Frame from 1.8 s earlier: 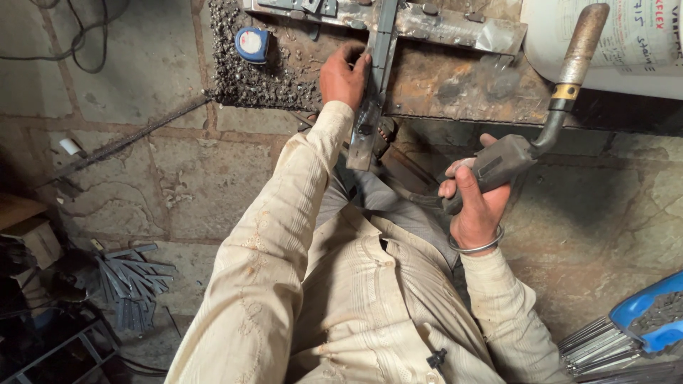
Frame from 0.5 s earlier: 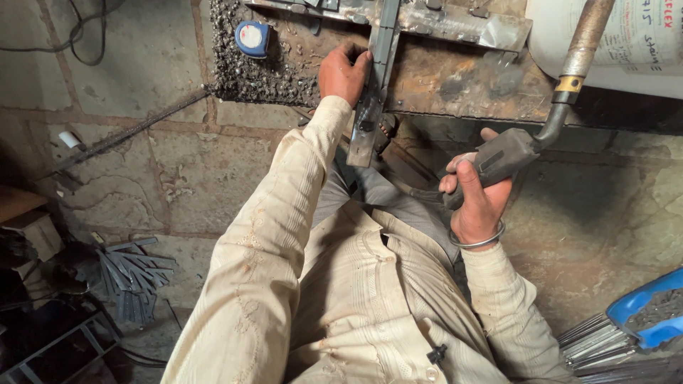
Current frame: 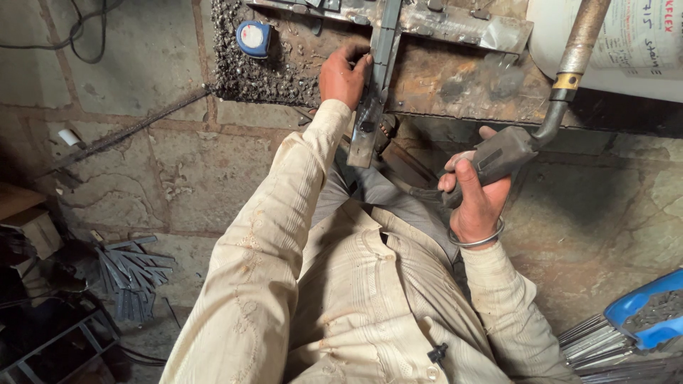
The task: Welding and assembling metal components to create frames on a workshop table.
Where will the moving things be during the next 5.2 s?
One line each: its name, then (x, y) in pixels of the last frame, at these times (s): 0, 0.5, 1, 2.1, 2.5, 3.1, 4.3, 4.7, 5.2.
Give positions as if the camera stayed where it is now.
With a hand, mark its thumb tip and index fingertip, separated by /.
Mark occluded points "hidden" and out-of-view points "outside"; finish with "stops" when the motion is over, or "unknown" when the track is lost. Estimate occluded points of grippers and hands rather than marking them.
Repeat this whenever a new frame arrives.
MIG welding torch: (522, 143) (517, 144) (488, 159) (368, 151) (365, 147) (361, 146) (360, 141) (366, 144) (394, 152)
left hand: (369, 55)/(367, 49) (372, 55)/(368, 48) (374, 58)/(370, 51) (354, 47)/(377, 36) (363, 45)/(385, 36) (366, 50)/(381, 44) (363, 53)/(374, 47) (365, 54)/(377, 47) (370, 53)/(384, 47)
right hand: (464, 162)/(484, 128) (475, 167)/(482, 130) (461, 179)/(464, 146) (356, 172)/(351, 176) (354, 166)/(349, 173) (351, 163)/(346, 174) (350, 158)/(346, 168) (357, 163)/(359, 163) (382, 170)/(373, 173)

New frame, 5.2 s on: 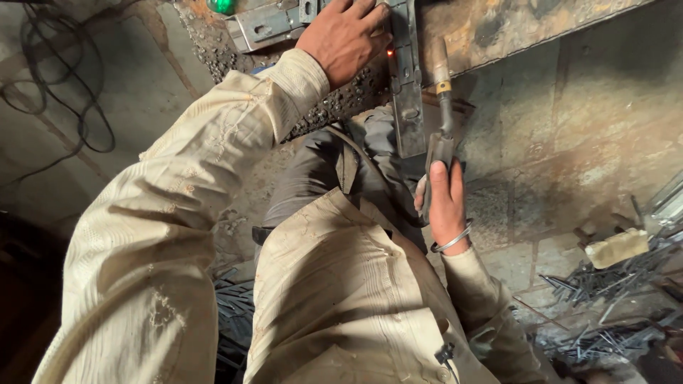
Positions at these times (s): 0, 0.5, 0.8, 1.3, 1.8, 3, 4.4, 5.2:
MIG welding torch: (444, 139) (447, 133) (434, 127) (421, 119) (421, 116) (424, 113) (424, 112) (435, 103)
left hand: (378, 48)/(389, 32) (377, 57)/(387, 41) (389, 131)/(377, 136) (404, 124)/(405, 125) (405, 122)/(408, 126) (404, 116)/(413, 125) (404, 116)/(413, 123) (396, 110)/(397, 114)
right hand: (440, 163)/(430, 166) (444, 161)/(432, 166) (434, 154)/(422, 160) (422, 148)/(414, 155) (420, 146)/(414, 154) (425, 141)/(417, 147) (424, 141)/(418, 149) (436, 135)/(428, 146)

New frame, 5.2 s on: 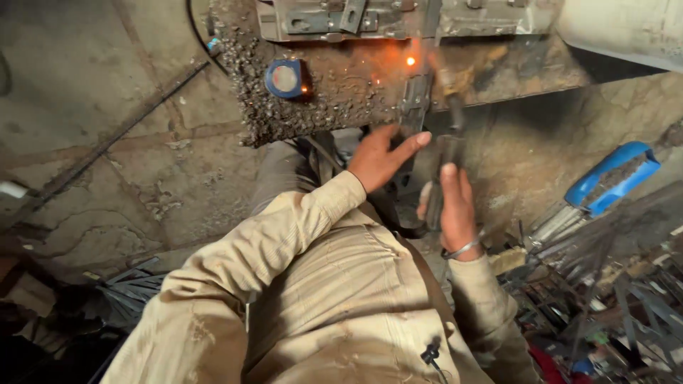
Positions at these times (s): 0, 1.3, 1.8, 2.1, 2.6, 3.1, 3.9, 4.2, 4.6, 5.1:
MIG welding torch: (452, 139) (520, 137) (541, 146) (557, 155) (547, 140) (492, 43) (471, 26) (462, 35) (457, 41) (455, 44)
small oval metal tab: hidden (433, 164) (474, 187) (488, 199) (480, 187) (427, 158) hidden hidden hidden hidden
left hand: (423, 138)/(409, 138) (422, 169)/(427, 171) (463, 189)/(470, 194) (482, 215)/(480, 205) (477, 205)/(475, 196) (442, 155)/(435, 140) (416, 156)/(404, 145) (423, 138)/(417, 127) (430, 102)/(438, 82) (431, 94)/(437, 67)
right hand: (450, 167)/(434, 174) (469, 182)/(480, 138) (485, 192)/(499, 145) (497, 198)/(507, 148) (488, 186)/(500, 139) (452, 85)/(472, 50) (440, 58)/(473, 27) (436, 55)/(467, 30) stops

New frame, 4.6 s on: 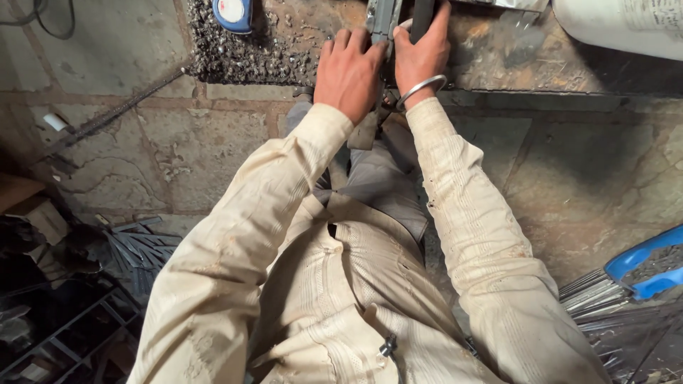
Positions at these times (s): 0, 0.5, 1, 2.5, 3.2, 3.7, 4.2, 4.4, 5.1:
MIG welding torch: (424, 13) (422, 16) (419, 18) (452, 121) (443, 119) (437, 119) (436, 121) (436, 121) (445, 118)
left hand: (372, 68)/(382, 46) (376, 60)/(384, 29) (378, 54)/(383, 27) (367, 51)/(393, 12) (369, 51)/(391, 22) (375, 46)/(389, 27) (375, 47)/(385, 29) (376, 50)/(392, 21) (376, 48)/(384, 31)
right hand: (401, 28)/outside (398, 26)/outside (396, 27)/outside (455, 143)/(432, 143) (455, 135)/(427, 147) (447, 135)/(422, 149) (447, 136)/(421, 150) (448, 137)/(421, 151) (454, 135)/(428, 149)

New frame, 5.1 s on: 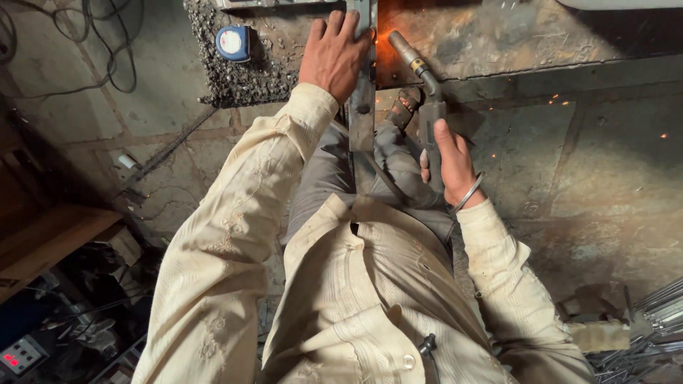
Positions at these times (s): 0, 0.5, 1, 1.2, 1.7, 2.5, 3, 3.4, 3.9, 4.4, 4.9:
MIG welding torch: (433, 107) (438, 102) (436, 84) (434, 87) (439, 87) (432, 86) (431, 84) (437, 83) (432, 85) (439, 84) (432, 86)
left hand: (356, 52)/(362, 35) (356, 59)/(372, 29) (419, 109)/(426, 106) (422, 109)/(428, 117) (425, 111)/(421, 112) (419, 110)/(425, 120) (418, 109)/(427, 122) (423, 109)/(428, 113) (419, 110)/(428, 120) (425, 110)/(426, 113) (418, 108)/(426, 123)
right hand: (444, 121)/(423, 140) (447, 117)/(426, 133) (444, 100)/(433, 122) (440, 102)/(433, 125) stops

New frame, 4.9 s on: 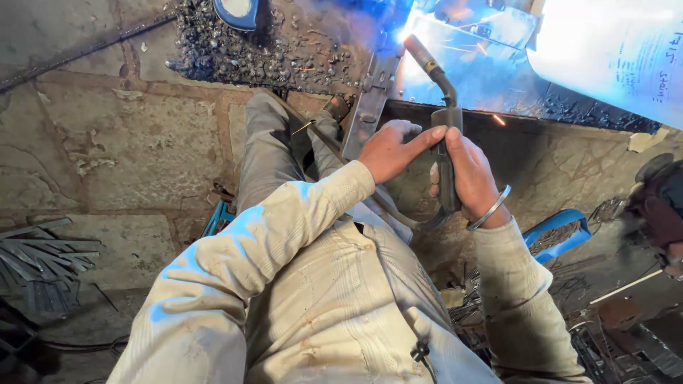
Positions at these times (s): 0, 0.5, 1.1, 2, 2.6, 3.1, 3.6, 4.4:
MIG welding torch: (448, 113) (450, 114) (449, 124) (446, 126) (445, 126) (450, 123) (447, 124) (517, 116)
left hand: (439, 133)/(419, 142) (438, 134)/(419, 133) (437, 146)/(411, 134) (435, 145)/(410, 133) (435, 148)/(410, 140) (440, 144)/(412, 131) (440, 143)/(416, 145) (399, 133)/(383, 120)
right hand: (457, 131)/(433, 144) (458, 132)/(435, 146) (458, 143)/(432, 156) (454, 144)/(430, 154) (452, 145)/(428, 154) (460, 141)/(434, 152) (456, 142)/(431, 155) (523, 137)/(481, 132)

